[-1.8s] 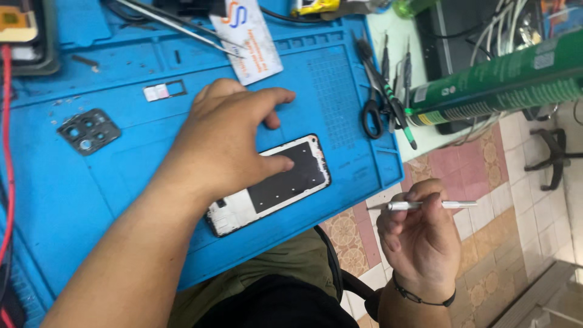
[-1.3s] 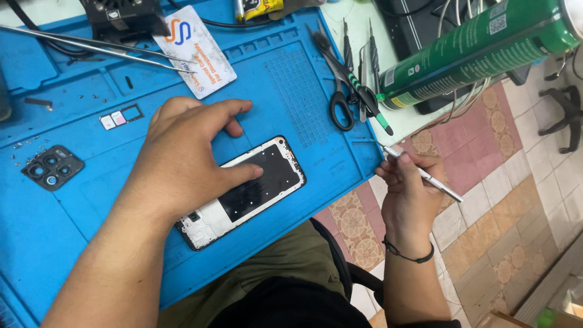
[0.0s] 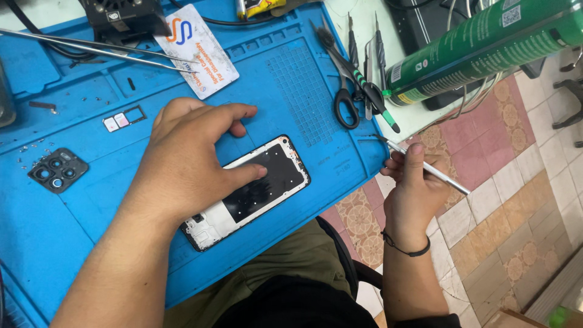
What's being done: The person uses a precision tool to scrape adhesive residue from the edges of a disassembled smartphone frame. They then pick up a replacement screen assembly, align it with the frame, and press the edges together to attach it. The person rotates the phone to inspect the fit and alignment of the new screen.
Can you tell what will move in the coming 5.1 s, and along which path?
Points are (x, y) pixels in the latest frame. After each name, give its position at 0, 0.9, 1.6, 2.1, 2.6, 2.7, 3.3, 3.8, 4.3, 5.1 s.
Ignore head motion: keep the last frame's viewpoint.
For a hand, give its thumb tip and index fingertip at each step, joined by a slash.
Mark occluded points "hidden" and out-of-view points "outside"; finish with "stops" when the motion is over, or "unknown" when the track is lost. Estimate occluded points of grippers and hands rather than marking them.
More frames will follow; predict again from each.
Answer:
silver precision craft knife: (425, 167) (400, 146) (396, 129) (380, 157) (358, 177) (353, 179) (333, 195) (301, 270) (297, 265) (440, 190)
left hand: (257, 177)/(251, 113) (273, 173)/(270, 109) (280, 168)/(276, 112) (283, 164)/(275, 111) (287, 160)/(284, 103) (289, 160)/(289, 99) (285, 143)/(295, 99) (297, 156)/(292, 87) (301, 116)/(286, 68) (253, 44)/(276, 54)
right hand: (419, 148)/(413, 159) (374, 165)/(374, 155) (370, 158)/(371, 146) (357, 177)/(357, 164) (333, 195)/(330, 182) (329, 198)/(326, 185) (308, 214)/(308, 199) (273, 254)/(283, 244) (260, 242)/(272, 233) (441, 193)/(428, 193)

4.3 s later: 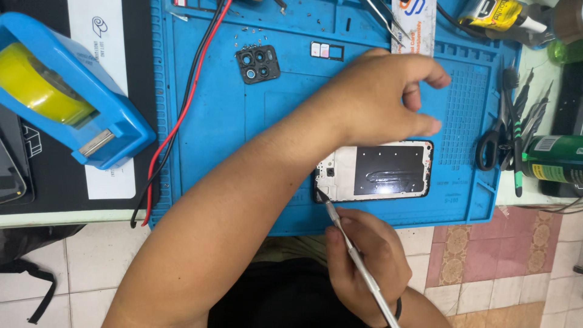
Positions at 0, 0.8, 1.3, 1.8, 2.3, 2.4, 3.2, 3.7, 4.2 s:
silver precision craft knife: (360, 262) (527, 270) (503, 252) (387, 207) (388, 206) (414, 205) (484, 232) (478, 239) (459, 239)
left hand: (432, 134)/(443, 84) (476, 49)/(454, 67) (382, 49)/(371, 4) (219, 126)/(260, 99) (237, 154)/(277, 103) (238, 154)/(274, 105) (208, 159)/(224, 129) (209, 166)/(219, 136) (210, 172)/(218, 141)
right hand: (329, 223)/(351, 222) (528, 273)/(510, 266) (513, 257)/(493, 246) (361, 203)/(366, 188) (367, 206)/(368, 193) (398, 204)/(395, 193) (482, 217)/(489, 219) (467, 218)/(480, 222) (449, 225)/(462, 228)

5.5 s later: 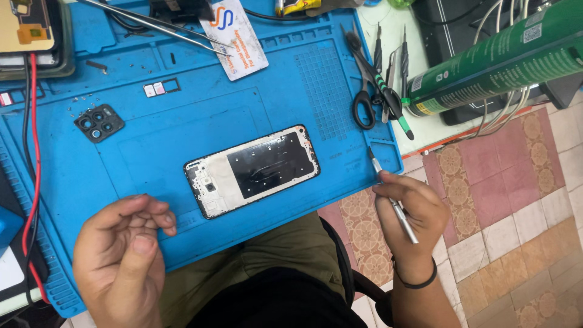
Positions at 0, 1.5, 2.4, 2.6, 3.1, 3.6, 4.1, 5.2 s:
silver precision craft knife: (393, 198) (367, 179) (359, 170) (359, 176) (358, 170) (372, 127) (378, 115) (345, 111)
left hand: (146, 238)/(139, 211) (343, 252)/(297, 166) (339, 246)/(299, 165) (340, 245)/(298, 164) (340, 244)/(299, 164) (340, 243)/(299, 165) (341, 243)/(298, 165) (343, 239)/(299, 163)
right hand: (383, 194)/(382, 190) (344, 162)/(356, 163) (334, 152)/(346, 152) (338, 155)/(347, 159) (338, 151)/(346, 154) (352, 122)/(359, 120) (361, 112)/(360, 109) (328, 116)/(327, 112)

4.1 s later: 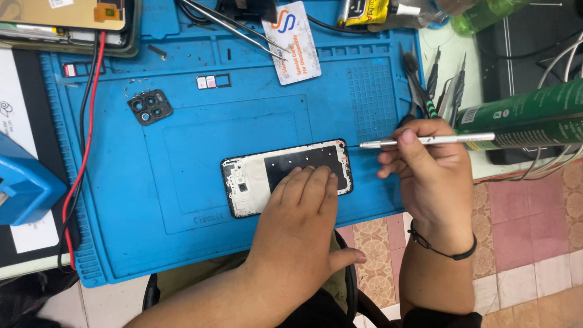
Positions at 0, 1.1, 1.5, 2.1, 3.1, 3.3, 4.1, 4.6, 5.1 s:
silver precision craft knife: (423, 140) (387, 130) (371, 128) (346, 125) (332, 132) (334, 133) (325, 130) (323, 128) (332, 130)
left hand: (360, 264)/(331, 177) (364, 261)/(332, 175) (364, 259)/(333, 176) (366, 255)/(334, 171) (366, 251)/(340, 181) (367, 252)/(340, 182) (372, 251)/(342, 173) (374, 250)/(346, 178) (379, 251)/(352, 180)
right hand: (405, 134)/(404, 130) (369, 132)/(367, 128) (353, 131)/(349, 126) (328, 131)/(323, 125) (311, 139)/(310, 128) (312, 138)/(311, 127) (300, 136)/(300, 128) (297, 136)/(301, 128) (305, 136)/(307, 129)

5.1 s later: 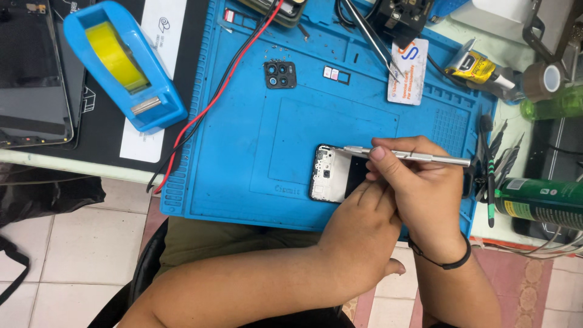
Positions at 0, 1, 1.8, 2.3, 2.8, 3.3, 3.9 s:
silver precision craft knife: (403, 155) (396, 149) (350, 94) (357, 100) (350, 100) (339, 111) (436, 120)
right hand: (376, 151)/(377, 146) (373, 148)/(375, 139) (336, 115)/(340, 104) (343, 117)/(349, 106) (336, 117)/(343, 109) (328, 133)/(331, 120) (418, 137)/(423, 123)

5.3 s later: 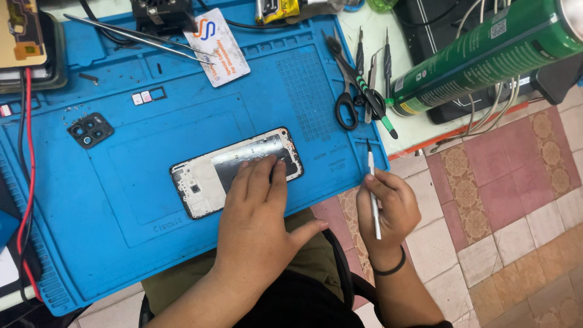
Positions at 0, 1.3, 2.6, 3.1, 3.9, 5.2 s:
silver precision craft knife: (373, 191) (400, 189) (397, 212) (426, 209) (354, 6) (359, 39)
gold-backed replacement screen: (20, 33) (20, 33) (20, 33) (20, 33) (20, 33) outside
left hand: (321, 227)/(278, 166) (317, 216)/(274, 155) (327, 230)/(317, 194) (235, 263)/(223, 291) (210, 255)/(213, 268) (214, 275)/(172, 268)
right hand: (363, 181)/(369, 178) (388, 177)/(396, 176) (398, 210)/(392, 205) (403, 200)/(403, 201) (349, 30)/(362, 9) (72, 67)/outside

